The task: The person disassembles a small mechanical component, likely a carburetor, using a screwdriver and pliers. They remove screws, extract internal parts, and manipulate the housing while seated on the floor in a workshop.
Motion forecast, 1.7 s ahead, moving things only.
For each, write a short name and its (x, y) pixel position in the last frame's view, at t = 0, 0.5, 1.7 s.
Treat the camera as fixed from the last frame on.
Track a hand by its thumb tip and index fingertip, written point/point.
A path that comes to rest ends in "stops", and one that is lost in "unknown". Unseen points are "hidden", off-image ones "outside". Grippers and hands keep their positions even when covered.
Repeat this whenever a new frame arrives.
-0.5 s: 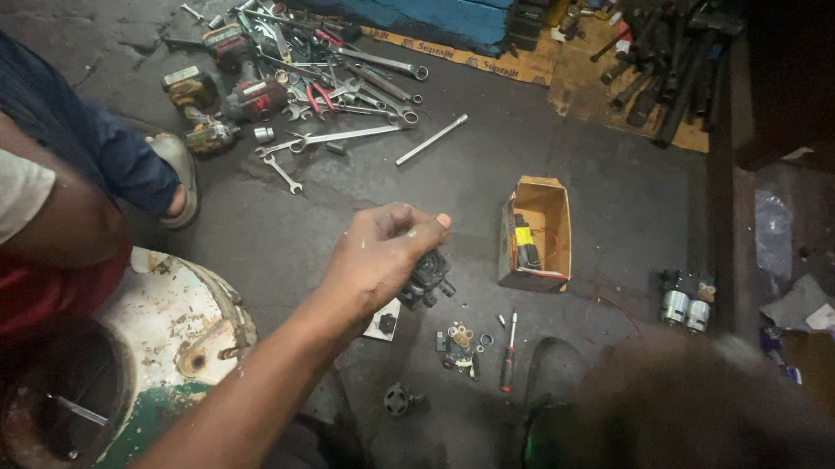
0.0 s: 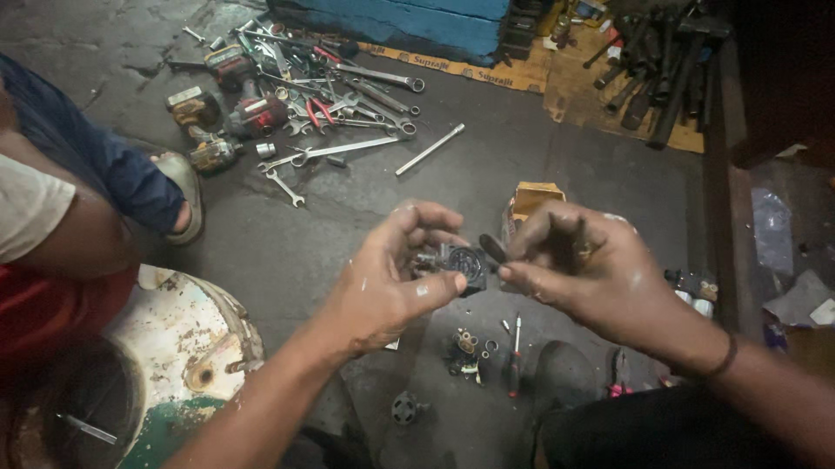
black carburetor-like housing: (453, 267) (452, 267) (453, 285)
round black rubber diaphragm: (492, 249) (480, 261) (471, 288)
left hand: (456, 283)/(455, 222) (472, 298)/(463, 227) (461, 296)/(467, 233)
right hand: (511, 278)/(522, 267) (498, 288)/(503, 274) (489, 267)/(490, 266)

